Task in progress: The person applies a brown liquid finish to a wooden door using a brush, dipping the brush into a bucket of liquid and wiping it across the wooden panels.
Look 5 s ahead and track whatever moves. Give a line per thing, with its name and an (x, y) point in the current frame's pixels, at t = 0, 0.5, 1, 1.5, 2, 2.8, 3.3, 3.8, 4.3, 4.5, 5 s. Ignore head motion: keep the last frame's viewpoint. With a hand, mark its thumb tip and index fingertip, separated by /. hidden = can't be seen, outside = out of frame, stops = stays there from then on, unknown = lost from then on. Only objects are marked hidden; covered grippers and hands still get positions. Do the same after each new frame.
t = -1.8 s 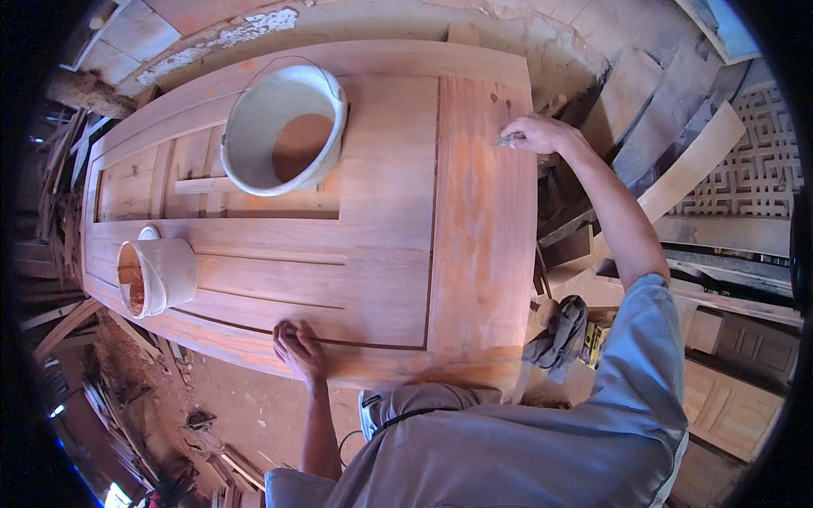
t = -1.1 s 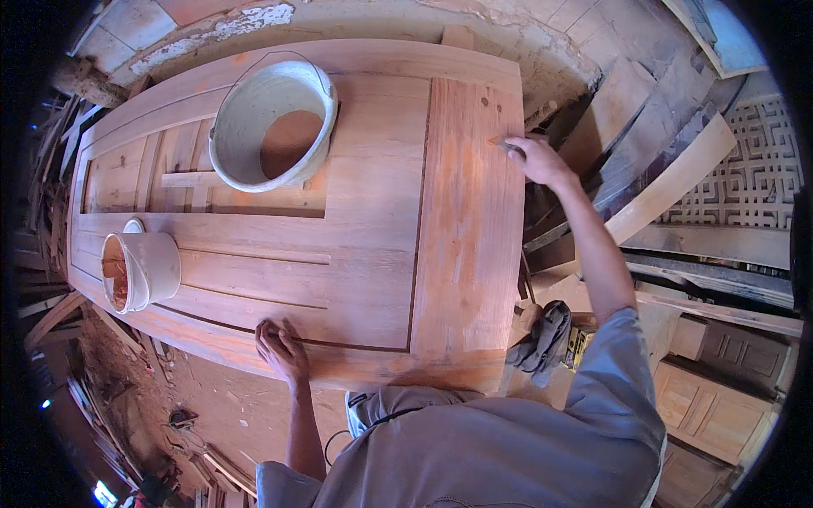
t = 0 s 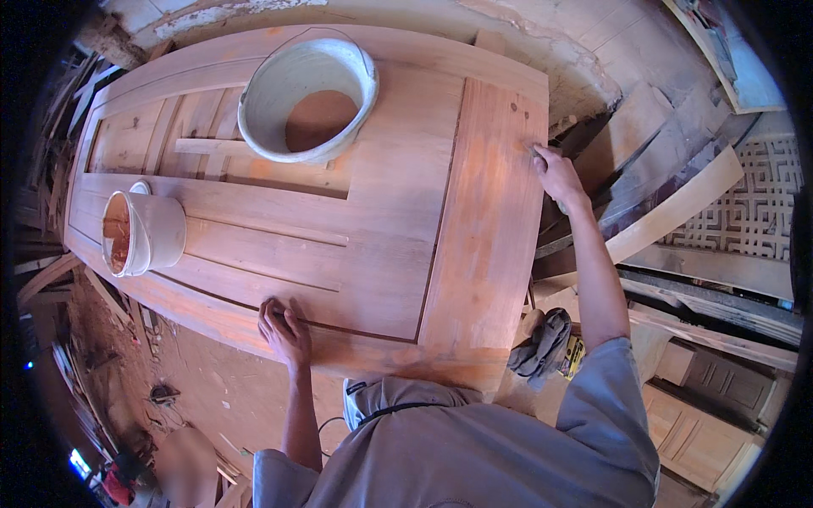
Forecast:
metal putty knife: (537, 155) (535, 156) (521, 149) (548, 154) (494, 383) (389, 364) (382, 371) (387, 380) (393, 374) (400, 388) (385, 369)
left hand: (288, 311)/(272, 303) (287, 311)/(270, 303) (282, 318)/(268, 310) (286, 313)/(272, 306) (282, 310)/(269, 302) (265, 356)/(263, 345) (277, 362)/(277, 354) (278, 361)/(278, 353) (286, 361)/(287, 355) stops
right hand: (536, 157)/(533, 149) (540, 168)/(535, 153) (533, 157)/(520, 148) (553, 160)/(547, 153) (505, 371)/(487, 371) (385, 367)/(380, 366) (379, 379)/(381, 378) (388, 384)/(375, 386) (396, 378)/(382, 380) (392, 395)/(392, 378) (384, 372)/(385, 369)

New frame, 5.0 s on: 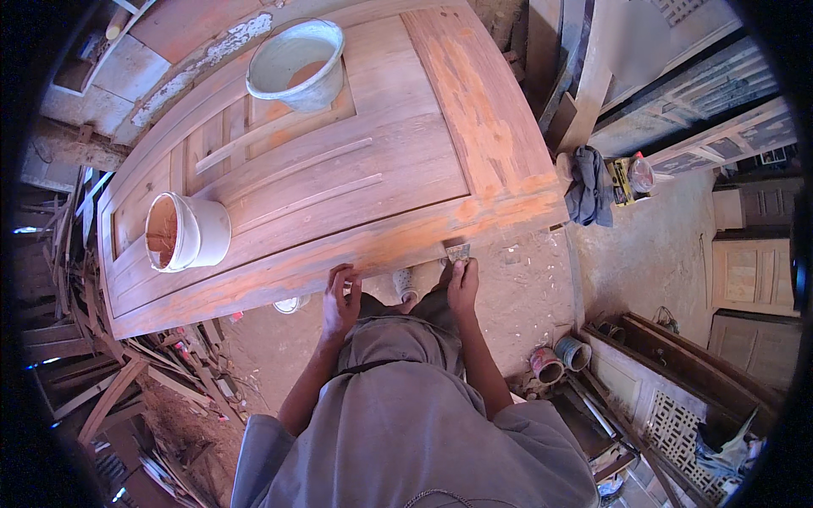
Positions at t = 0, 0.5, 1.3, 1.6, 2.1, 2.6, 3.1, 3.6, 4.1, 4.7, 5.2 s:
metal putty knife: (460, 259) (458, 264) (472, 250) (421, 249) (320, 224) (184, 220) (168, 223) (184, 223) (182, 228) (182, 215) (181, 234)
left hand: (357, 279)/(356, 273) (351, 268)/(351, 263) (336, 285)/(337, 280) (324, 293)/(319, 286) (301, 311)/(294, 309) (218, 305)/(210, 304) (210, 274)/(199, 273) stops
right hand: (460, 260)/(460, 262) (458, 270)/(456, 277) (474, 249)/(487, 245) (423, 250)/(435, 248) (318, 222)/(314, 223) (204, 229)/(185, 216) (181, 230)/(172, 219) (187, 228)/(194, 226) (181, 221)/(186, 222) (187, 220)/(193, 214) (176, 223)/(183, 229)

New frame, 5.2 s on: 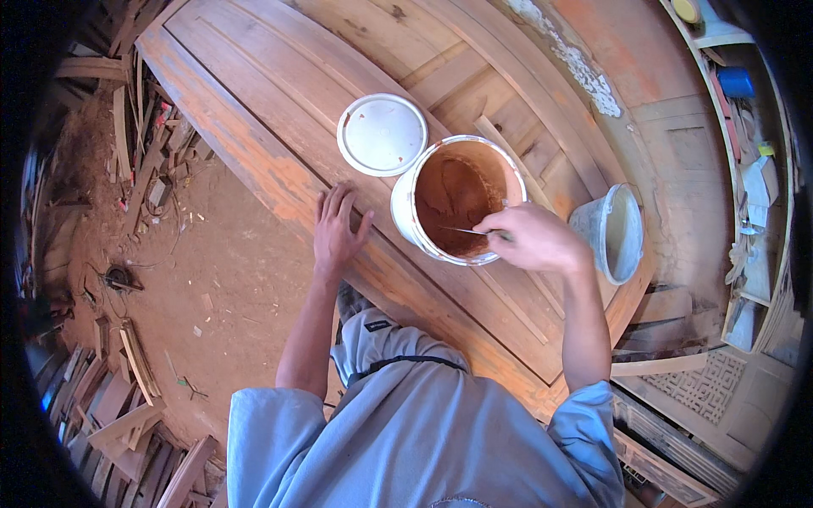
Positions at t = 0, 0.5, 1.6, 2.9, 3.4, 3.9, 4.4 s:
metal putty knife: (475, 231) (500, 224) (491, 224) (548, 345) (589, 370) (623, 338) (631, 318)
left hand: (369, 213)/(353, 192) (370, 210)/(355, 188) (374, 212)/(356, 189) (321, 192)/(306, 179) (491, 269)/(484, 258) (556, 268)/(553, 244) (545, 270)/(539, 243)
right hand: (497, 230)/(482, 230) (527, 251)/(512, 243) (521, 238)/(507, 232) (543, 348)/(547, 344) (594, 373)/(592, 362) (627, 339)/(624, 331) (629, 321)/(631, 316)

